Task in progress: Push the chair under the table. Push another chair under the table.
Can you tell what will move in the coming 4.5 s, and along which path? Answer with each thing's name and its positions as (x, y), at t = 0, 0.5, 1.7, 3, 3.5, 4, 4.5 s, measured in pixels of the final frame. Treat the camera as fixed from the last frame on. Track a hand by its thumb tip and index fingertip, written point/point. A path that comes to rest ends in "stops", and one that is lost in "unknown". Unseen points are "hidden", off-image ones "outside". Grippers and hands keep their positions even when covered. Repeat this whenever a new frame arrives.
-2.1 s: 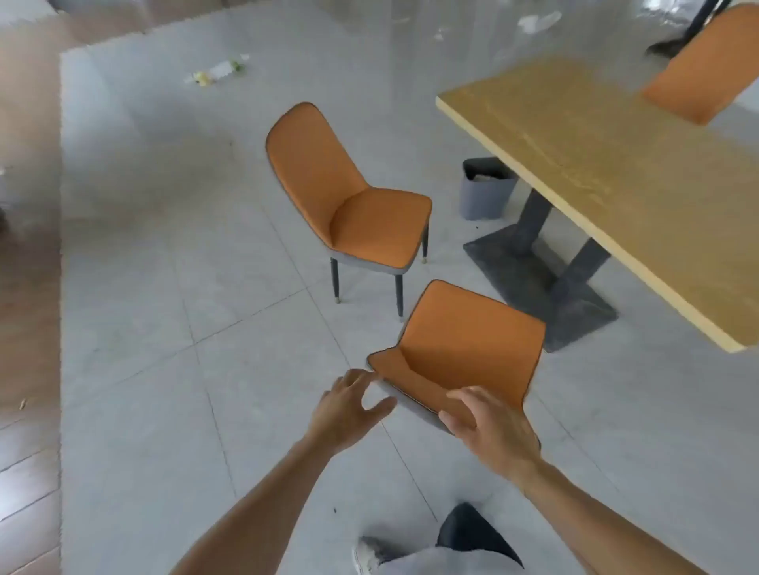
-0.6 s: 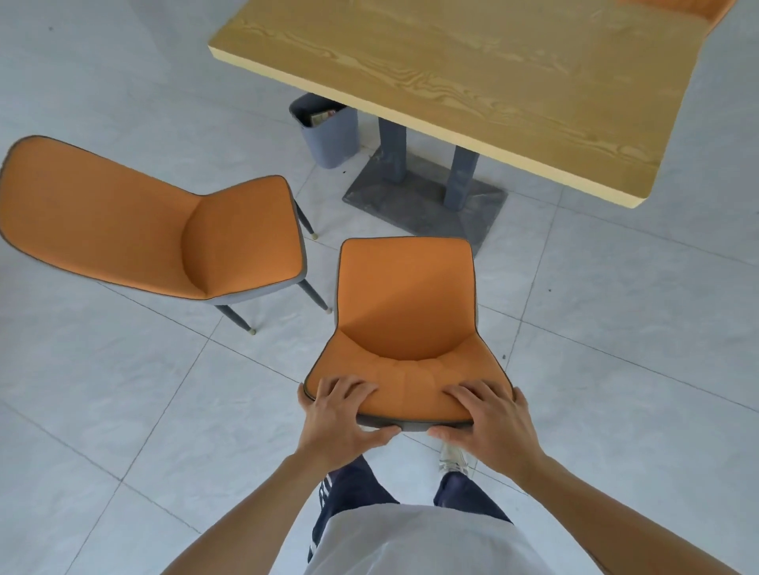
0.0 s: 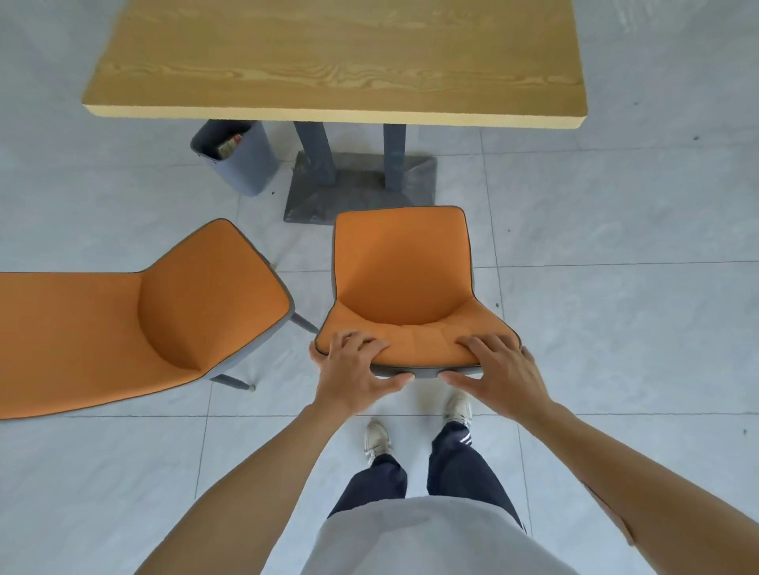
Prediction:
orange chair with gray back: (406, 302) (406, 241) (391, 211) hidden (516, 262) stops
orange chair with gray back: (154, 326) (154, 326) (154, 326) (154, 326) (154, 326) (124, 313) (96, 318)
left hand: (410, 373)/(387, 346) (393, 298)/(375, 277) (339, 283)/(319, 260) outside outside outside outside
right hand: (441, 373)/(459, 340) (425, 300)/(441, 281) (378, 269)/(390, 247) outside outside outside outside

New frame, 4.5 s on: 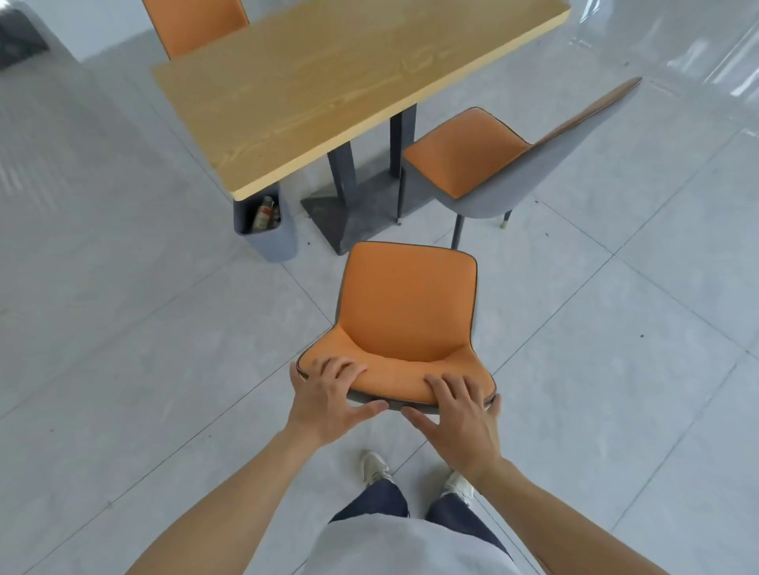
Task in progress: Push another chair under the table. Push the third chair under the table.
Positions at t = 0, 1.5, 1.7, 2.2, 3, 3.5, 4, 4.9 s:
orange chair with gray back: (403, 332) (394, 223) (392, 216) (389, 216) outside stops
left hand: (386, 401)/(365, 372) (436, 224)/(412, 225) (432, 216)/(411, 214) (417, 218)/(403, 217) (35, 242)/(30, 244) outside outside outside
right hand: (406, 409)/(428, 382) (467, 203)/(455, 199) (465, 189)/(452, 186) (437, 185)/(437, 191) (99, 193)/(109, 194) outside/(6, 131) outside outside

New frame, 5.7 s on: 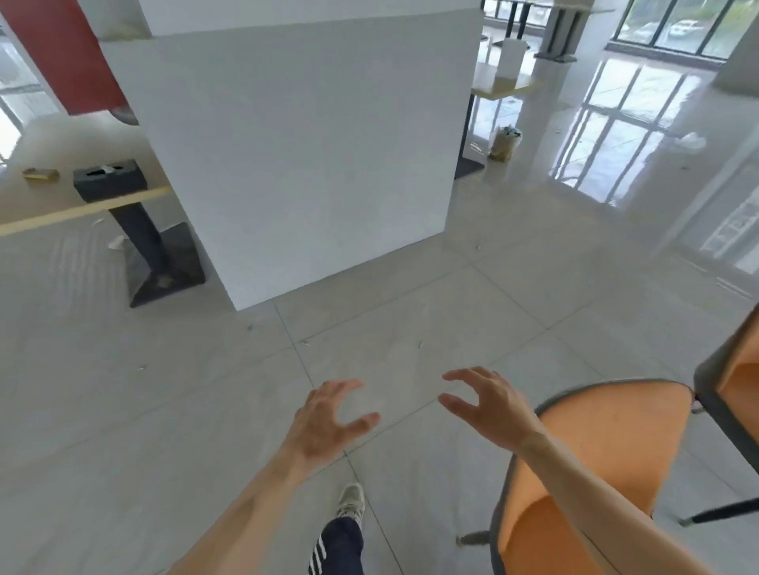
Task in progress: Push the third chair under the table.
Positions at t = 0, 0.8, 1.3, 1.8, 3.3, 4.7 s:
orange chair with gray back: (599, 474) (599, 474) (599, 474) (610, 510) outside outside
left hand: (379, 408)/(368, 374) (580, 296)/(587, 294) (675, 363)/(705, 381) (641, 375)/(659, 410) (677, 445)/(686, 467) outside
right hand: (444, 387)/(446, 369) (640, 333)/(651, 340) (710, 411)/(726, 438) (591, 385)/(593, 414) (639, 457)/(641, 510) outside

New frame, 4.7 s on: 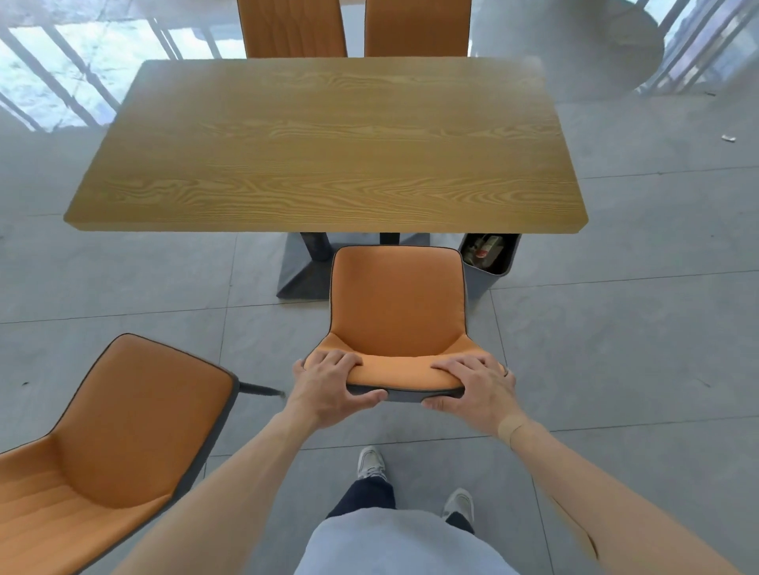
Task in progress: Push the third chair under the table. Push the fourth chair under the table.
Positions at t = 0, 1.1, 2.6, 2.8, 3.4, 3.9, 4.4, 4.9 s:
orange chair with gray back: (107, 456) (107, 456) (107, 456) (100, 458) (127, 442) (129, 444) (140, 440) (185, 399)
left hand: (382, 390)/(361, 364) (280, 547)/(268, 510) outside outside outside outside outside outside
right hand: (422, 398)/(433, 364) (354, 541)/(360, 493) outside outside outside outside outside outside/(4, 512)

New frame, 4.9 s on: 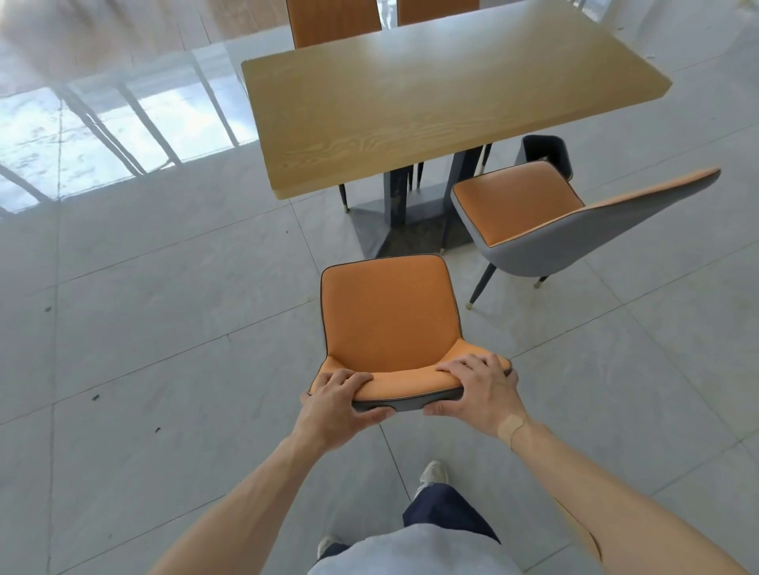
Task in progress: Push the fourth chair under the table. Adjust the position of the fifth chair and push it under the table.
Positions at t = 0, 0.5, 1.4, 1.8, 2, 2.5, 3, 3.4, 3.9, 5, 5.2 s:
orange chair with gray back: (394, 338) (424, 284) (438, 238) (436, 234) (422, 137) stops
left hand: (392, 405)/(373, 373) (443, 321)/(417, 306) (461, 261)/(430, 253) (442, 266)/(416, 256) (388, 270)/(367, 266) (161, 266)/(150, 265) (82, 169)/(75, 167) (76, 101)/(70, 98) (63, 48)/(62, 46) outside outside
right hand: (426, 404)/(439, 367) (473, 315)/(473, 292) (489, 253)/(484, 239) (472, 243)/(468, 242) (426, 242)/(422, 241) (216, 219)/(219, 214) (145, 131)/(152, 128) (131, 72)/(140, 72) (105, 26)/(118, 29) outside outside

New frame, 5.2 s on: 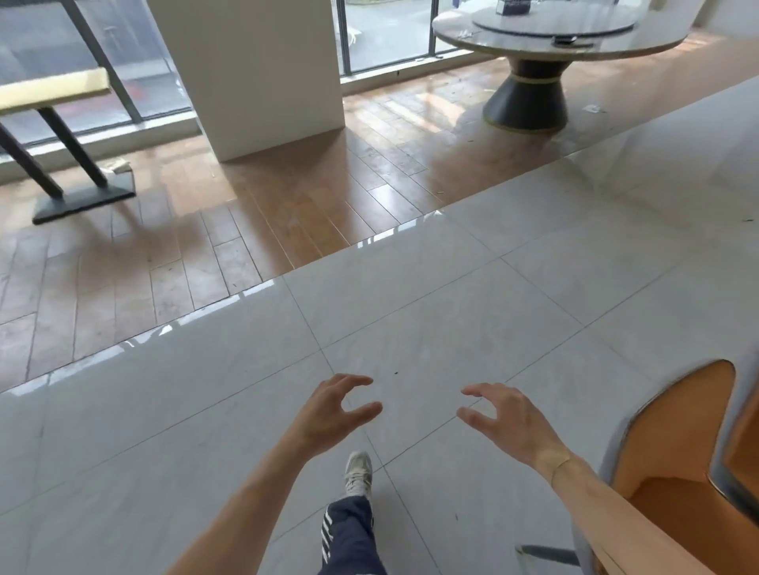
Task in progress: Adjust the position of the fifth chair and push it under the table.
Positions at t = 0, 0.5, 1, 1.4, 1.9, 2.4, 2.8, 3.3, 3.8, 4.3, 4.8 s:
orange chair with gray back: (670, 480) (670, 480) (670, 480) (670, 480) (708, 482) (693, 494) (690, 504) (698, 509) stops
orange chair with gray back: (741, 456) (741, 456) (741, 456) (741, 456) (741, 456) (741, 456) (741, 456) (741, 456) (741, 456) (741, 456) outside
left hand: (382, 399)/(376, 375) (474, 273)/(479, 267) (659, 292)/(672, 293) (743, 341)/outside (713, 355)/(724, 389) (685, 373)/(709, 404) (683, 378)/(708, 405) (712, 355)/(739, 376) outside outside outside
right hand: (460, 400)/(463, 383) (537, 298)/(547, 297) (710, 352)/(726, 367) (743, 396)/outside (665, 380)/(668, 412) (664, 383)/(674, 430) (668, 384)/(674, 435) (692, 368)/(692, 410) outside outside outside

